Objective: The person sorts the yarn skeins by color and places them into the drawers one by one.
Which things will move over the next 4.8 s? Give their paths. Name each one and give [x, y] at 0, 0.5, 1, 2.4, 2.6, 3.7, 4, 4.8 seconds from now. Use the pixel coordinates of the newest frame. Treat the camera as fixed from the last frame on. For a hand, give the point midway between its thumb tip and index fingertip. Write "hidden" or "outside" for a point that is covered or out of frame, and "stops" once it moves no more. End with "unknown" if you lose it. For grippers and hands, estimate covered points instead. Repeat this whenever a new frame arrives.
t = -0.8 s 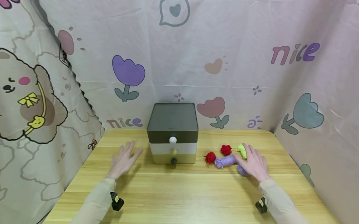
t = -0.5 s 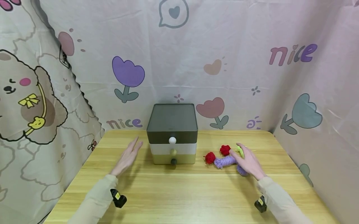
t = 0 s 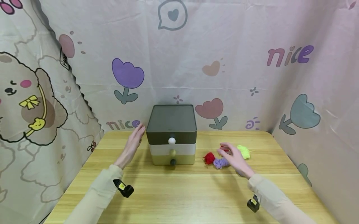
dark gray drawer with white knob: [172, 138] [172, 138] [172, 138] [172, 138] [172, 138] [172, 138] [172, 140] [171, 147]
right hand: [216, 148] [200, 148] [183, 145] [169, 144] [169, 143] [168, 144] [168, 145] [168, 154]

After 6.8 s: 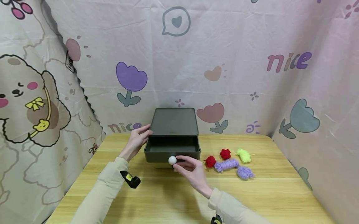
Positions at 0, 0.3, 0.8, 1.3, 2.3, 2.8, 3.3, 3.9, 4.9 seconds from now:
yellow-green yarn skein: [243, 156] [243, 156] [243, 156] [243, 156] [243, 156] [243, 155] [242, 155] [245, 153] [234, 143]
right hand: [172, 164] [186, 166] [222, 163] [249, 156] [246, 157] [245, 158] [244, 158] [247, 156] [235, 145]

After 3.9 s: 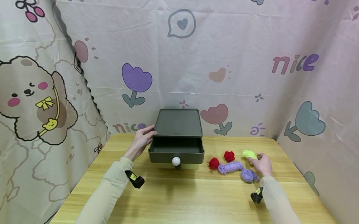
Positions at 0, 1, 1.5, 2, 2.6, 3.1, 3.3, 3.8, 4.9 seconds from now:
yellow-green yarn skein: [250, 155] [239, 144] [224, 137] [208, 133] [190, 135] [186, 137] [170, 145] stops
right hand: [251, 158] [240, 147] [225, 139] [208, 135] [190, 137] [186, 138] [186, 137] [188, 137] [193, 152]

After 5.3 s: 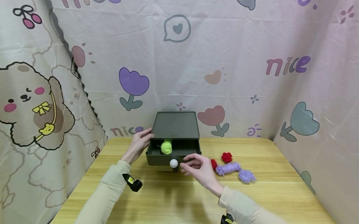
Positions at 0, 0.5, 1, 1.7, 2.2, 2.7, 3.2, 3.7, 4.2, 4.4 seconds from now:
dark gray drawer with white knob: [174, 159] [174, 159] [173, 159] [173, 156] [174, 151] [175, 147] [175, 144] stops
right hand: [179, 165] [172, 166] [171, 167] [171, 164] [172, 158] [172, 153] [172, 150] unknown

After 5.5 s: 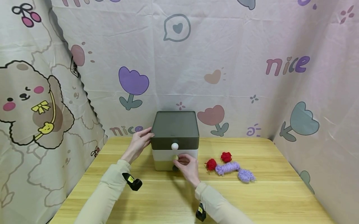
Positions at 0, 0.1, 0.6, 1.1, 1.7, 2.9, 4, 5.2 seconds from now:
white drawer with yellow knob: [175, 156] [175, 155] [175, 156] [175, 160] [174, 166] [174, 175] stops
right hand: [172, 161] [172, 161] [172, 162] [171, 166] [171, 173] [171, 182] [177, 185] [234, 173]

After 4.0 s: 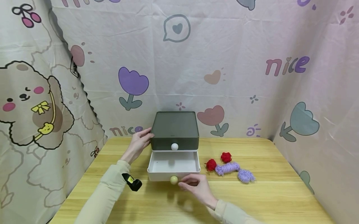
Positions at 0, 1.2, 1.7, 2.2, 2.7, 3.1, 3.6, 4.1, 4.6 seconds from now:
small purple yarn skein: [246, 176] [246, 176] [246, 176] [246, 176] [246, 177] [245, 176] [247, 175] [245, 167] [233, 157]
right hand: [177, 185] [234, 174] [249, 173] [247, 177] [243, 177] [243, 178] [243, 176] [242, 168] [228, 157]

